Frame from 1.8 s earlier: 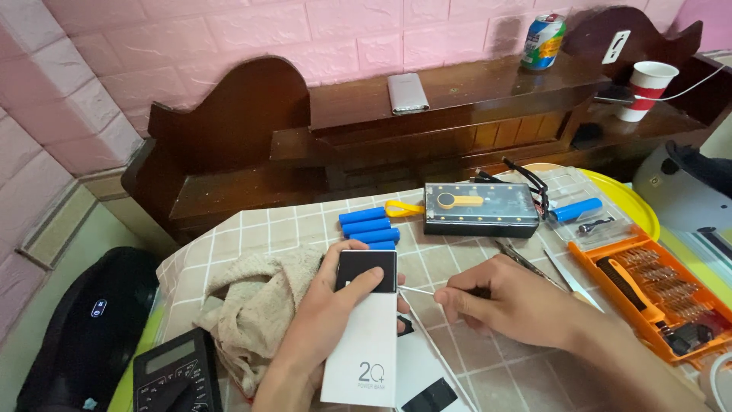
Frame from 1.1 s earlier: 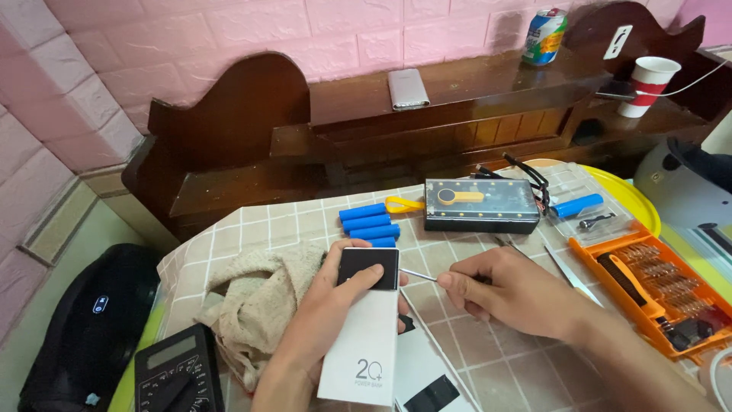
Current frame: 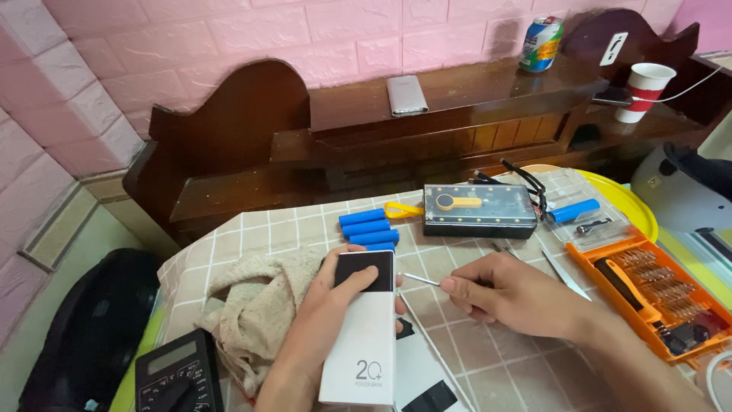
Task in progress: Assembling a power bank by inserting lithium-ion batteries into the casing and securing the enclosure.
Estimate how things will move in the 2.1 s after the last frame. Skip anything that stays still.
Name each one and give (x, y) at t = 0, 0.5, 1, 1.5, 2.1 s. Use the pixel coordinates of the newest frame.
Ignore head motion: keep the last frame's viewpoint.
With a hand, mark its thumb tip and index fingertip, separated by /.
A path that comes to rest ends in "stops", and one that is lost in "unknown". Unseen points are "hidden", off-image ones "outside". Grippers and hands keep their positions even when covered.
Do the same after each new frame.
white power bank casing with black display panel: (360, 326) (363, 331) (369, 335) (364, 330) (380, 303)
left hand: (376, 268)/(372, 252) (381, 272)/(374, 259) (390, 275)/(383, 263) (378, 269)/(374, 257) (336, 247)/(359, 230)

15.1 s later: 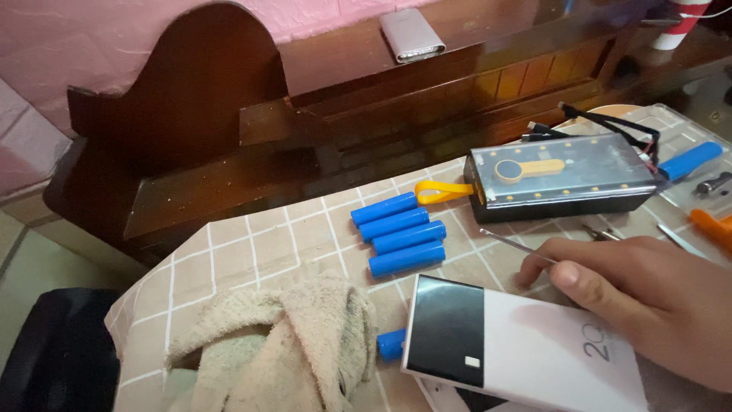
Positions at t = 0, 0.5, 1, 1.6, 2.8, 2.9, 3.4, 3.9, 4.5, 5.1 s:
white power bank casing with black display panel: (520, 347) (520, 347) (520, 347) (525, 358) (524, 365) (520, 362) (536, 373) (539, 368) (549, 396) (544, 396)
blue-handled screwdriver: (566, 267) (571, 268) (615, 308) (673, 338) outside outside stops
blue lithium-ion battery: (396, 344) (396, 344) (396, 344) hidden (426, 352) (422, 350) (430, 372) (427, 370) (428, 380) (435, 386)
right hand: (545, 266)/(511, 293) (546, 265)/(512, 293) (556, 290)/(523, 291) (547, 328)/(557, 318) (582, 373)/(582, 397) (568, 348)/(610, 397) (571, 340)/(582, 381) (570, 350)/(562, 372) (552, 349)/(573, 373) (550, 351)/(557, 368)

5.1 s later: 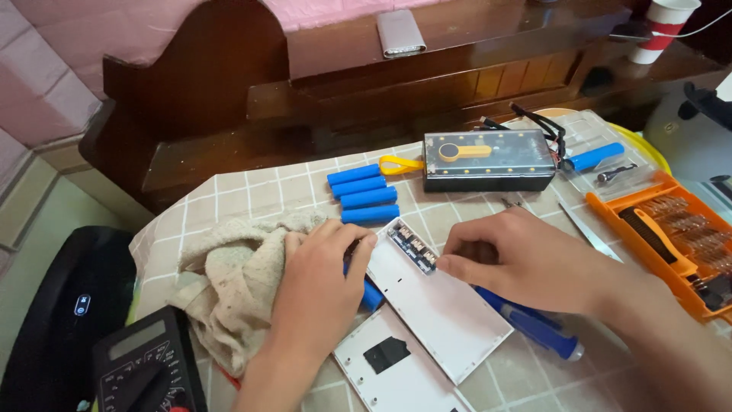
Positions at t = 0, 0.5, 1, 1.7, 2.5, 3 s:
white power bank casing with black display panel: (437, 299) (436, 300) (445, 310) (464, 324) (485, 324) (472, 316)
blue lithium-ion battery: (366, 291) (367, 293) (370, 297) (370, 298) (375, 246) (373, 265)
left hand: (371, 236)/(377, 247) (371, 238)/(375, 249) (377, 239)/(367, 272) (373, 244)/(375, 270) (342, 193)/(362, 215) (366, 333)/(370, 303)
right hand: (439, 263)/(447, 279) (439, 263)/(445, 275) (456, 271)/(446, 273) (461, 282)/(429, 261) (448, 269)/(431, 259) (457, 257)/(454, 270)

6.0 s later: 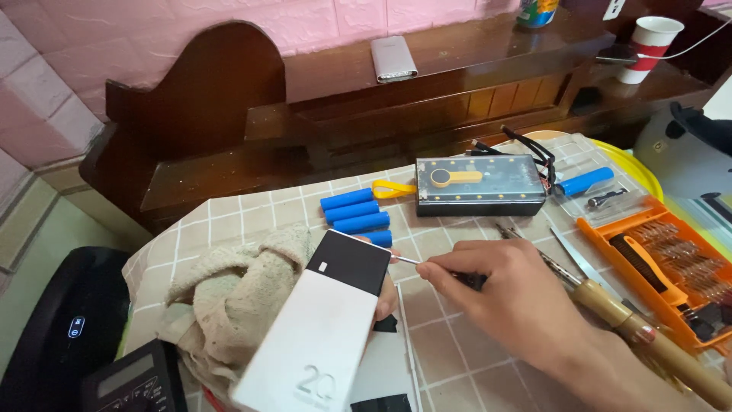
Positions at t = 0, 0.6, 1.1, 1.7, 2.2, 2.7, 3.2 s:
white power bank casing with black display panel: hidden hidden (314, 324) (427, 313) (397, 251) (395, 259) (386, 255)
blue-handled screwdriver: (463, 276) (459, 280) (484, 262) (484, 290) (515, 262) (467, 321) (471, 297)
right hand: (421, 269)/(428, 284) (418, 266)/(419, 277) (443, 255)/(427, 265) (426, 351)/(397, 264) (447, 276)/(444, 242) (426, 305)/(452, 349) (426, 286)/(441, 326)

